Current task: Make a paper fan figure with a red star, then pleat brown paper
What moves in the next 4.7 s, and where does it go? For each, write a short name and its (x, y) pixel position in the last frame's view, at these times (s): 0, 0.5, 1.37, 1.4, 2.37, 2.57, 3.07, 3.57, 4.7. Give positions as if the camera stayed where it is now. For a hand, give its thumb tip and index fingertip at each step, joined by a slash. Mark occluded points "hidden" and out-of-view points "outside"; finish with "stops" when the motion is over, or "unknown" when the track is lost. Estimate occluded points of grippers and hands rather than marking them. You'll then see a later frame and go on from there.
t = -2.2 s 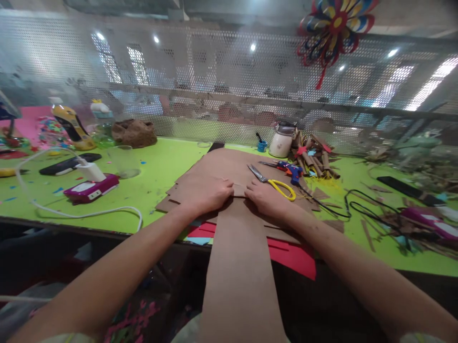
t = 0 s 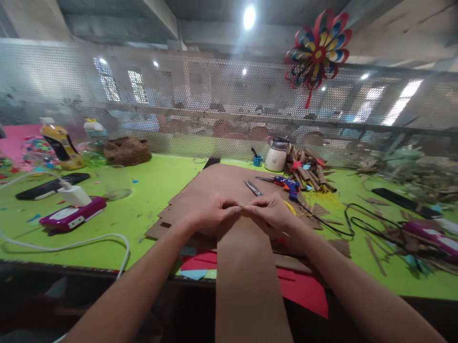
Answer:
long brown paper strip: (248, 272) (245, 270) (258, 271) (259, 271) (278, 266) (275, 266) (264, 271) (260, 278) (252, 277)
right hand: (245, 211)/(245, 216) (248, 209)/(247, 214) (256, 205)/(254, 212) (256, 204)/(253, 212) (254, 196)/(252, 202) (253, 197)/(250, 197) (247, 207)/(248, 208) (246, 215)/(246, 217) (251, 211)/(254, 218)

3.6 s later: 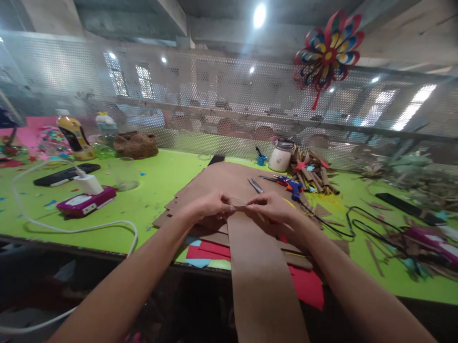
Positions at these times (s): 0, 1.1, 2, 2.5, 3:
long brown paper strip: (260, 270) (253, 268) (251, 269) (253, 262) (273, 267)
left hand: (238, 211)/(231, 214) (243, 209)/(242, 214) (248, 209)/(241, 216) (239, 201)/(233, 209) (245, 201)/(248, 204)
right hand: (249, 210)/(248, 212) (254, 206)/(256, 214) (249, 209)/(258, 217) (262, 193)/(256, 196) (254, 207)/(247, 202)

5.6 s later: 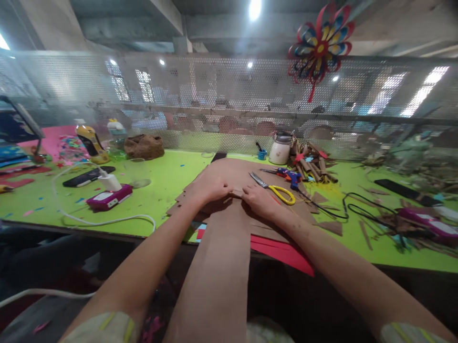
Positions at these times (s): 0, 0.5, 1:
long brown paper strip: (221, 259) (222, 247) (231, 240)
right hand: (245, 198)/(243, 199) (242, 194)/(240, 192) (248, 181)/(245, 184)

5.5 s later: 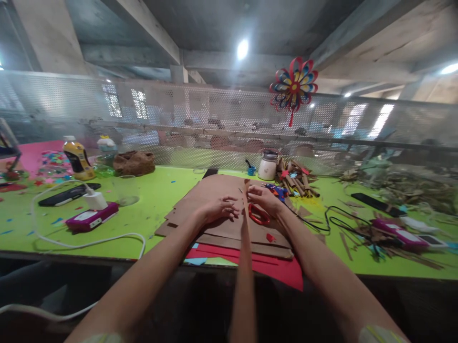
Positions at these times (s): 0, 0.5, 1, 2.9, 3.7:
long brown paper strip: (245, 257) (228, 256) (220, 284) (220, 270) (225, 266)
left hand: (235, 201)/(239, 200) (215, 184)/(220, 189) (227, 209)/(227, 210) (231, 206)/(231, 210) (231, 203)/(231, 207)
right hand: (249, 196)/(247, 194) (244, 205)/(244, 204) (235, 211)/(233, 211) (239, 207)/(235, 208) (238, 202)/(238, 204)

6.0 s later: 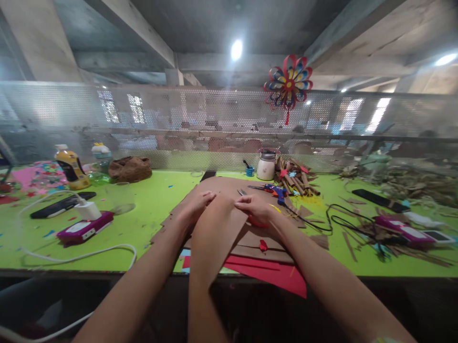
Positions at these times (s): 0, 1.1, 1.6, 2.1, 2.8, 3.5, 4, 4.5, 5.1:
long brown paper strip: (211, 250) (228, 281) (229, 283) (229, 283) (227, 283) (233, 275) (234, 274) (244, 272) (262, 270)
right hand: (236, 205)/(235, 207) (236, 214)/(234, 215) (239, 215)/(235, 217) (244, 217)/(242, 218) (240, 217)/(239, 217) (240, 212)/(238, 213) (236, 208)/(236, 211) (240, 205)/(245, 213) (240, 202)/(243, 210)

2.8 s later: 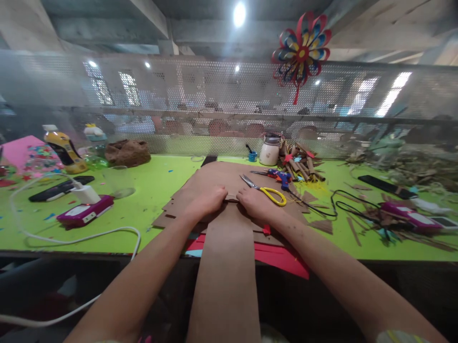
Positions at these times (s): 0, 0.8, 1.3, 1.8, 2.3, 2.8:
long brown paper strip: (228, 264) (235, 257) (235, 257) (246, 255) (264, 254) (262, 254)
right hand: (241, 203)/(241, 203) (242, 197)/(239, 198) (237, 193)/(238, 196) (242, 190)/(246, 199) (242, 188)/(245, 196) (238, 192)/(240, 195)

